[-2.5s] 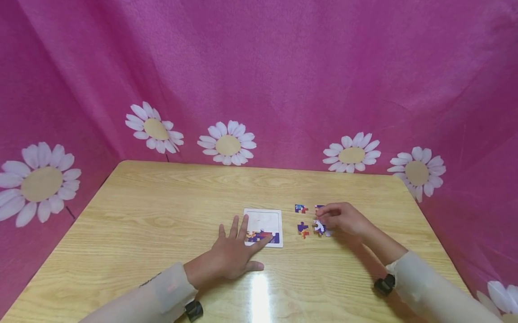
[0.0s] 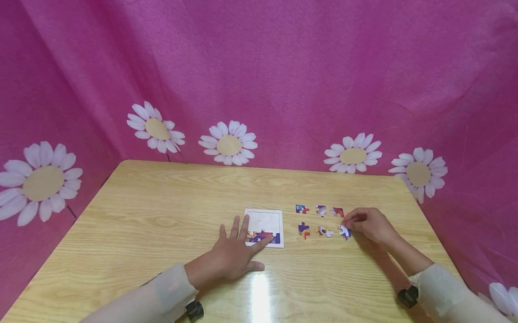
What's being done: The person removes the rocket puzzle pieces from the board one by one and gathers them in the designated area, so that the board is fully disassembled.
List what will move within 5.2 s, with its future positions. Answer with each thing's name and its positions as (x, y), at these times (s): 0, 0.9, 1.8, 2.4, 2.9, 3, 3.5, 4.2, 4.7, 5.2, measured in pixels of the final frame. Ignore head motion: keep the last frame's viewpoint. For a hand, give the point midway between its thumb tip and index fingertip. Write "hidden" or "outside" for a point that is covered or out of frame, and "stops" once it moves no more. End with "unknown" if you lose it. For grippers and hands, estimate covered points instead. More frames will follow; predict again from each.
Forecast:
right hand: (343, 222) (338, 218) (313, 214) (292, 214) (276, 216) (273, 217) (264, 218) (264, 218) (263, 219) (258, 222)

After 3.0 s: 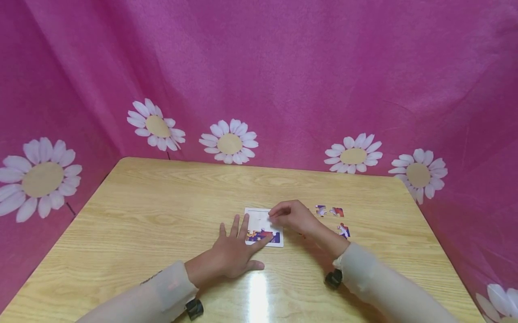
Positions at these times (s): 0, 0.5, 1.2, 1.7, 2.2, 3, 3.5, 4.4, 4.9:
right hand: (273, 216) (264, 217) (264, 217) (263, 218) (258, 221) stops

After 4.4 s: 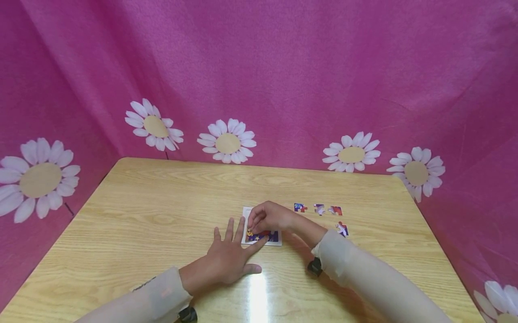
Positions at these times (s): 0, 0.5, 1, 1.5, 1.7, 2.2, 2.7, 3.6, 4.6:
orange and purple corner puzzle piece: (252, 234) (252, 231) (261, 228) (274, 230) (278, 231) (294, 238) (303, 245) (306, 250) (306, 250)
right hand: (256, 227) (255, 223) (263, 219) (275, 220) (280, 221) (294, 228) (304, 236) stops

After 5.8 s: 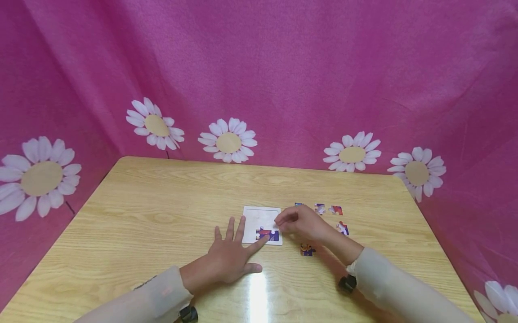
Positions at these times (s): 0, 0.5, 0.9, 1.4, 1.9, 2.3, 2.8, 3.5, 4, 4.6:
right hand: (280, 224) (266, 221) (264, 221) (264, 221) (264, 221) (264, 222) (264, 223) (264, 222) (264, 221) (268, 218)

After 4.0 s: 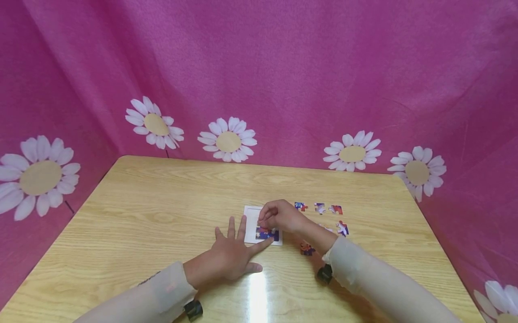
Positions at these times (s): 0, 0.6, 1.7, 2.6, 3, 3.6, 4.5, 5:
red and purple edge puzzle piece: (263, 232) (267, 230) (292, 235) (319, 245) (326, 250) stops
right hand: (263, 220) (268, 217) (292, 222) (317, 230) (323, 234) stops

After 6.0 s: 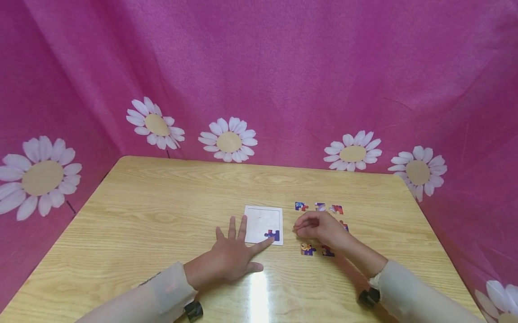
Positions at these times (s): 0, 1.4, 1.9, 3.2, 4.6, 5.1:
dark purple corner puzzle piece: (274, 235) (274, 236) (275, 236) (275, 236) (294, 234) (313, 237)
right hand: (298, 227) (277, 223) (275, 225) (273, 225) (292, 223) (310, 225)

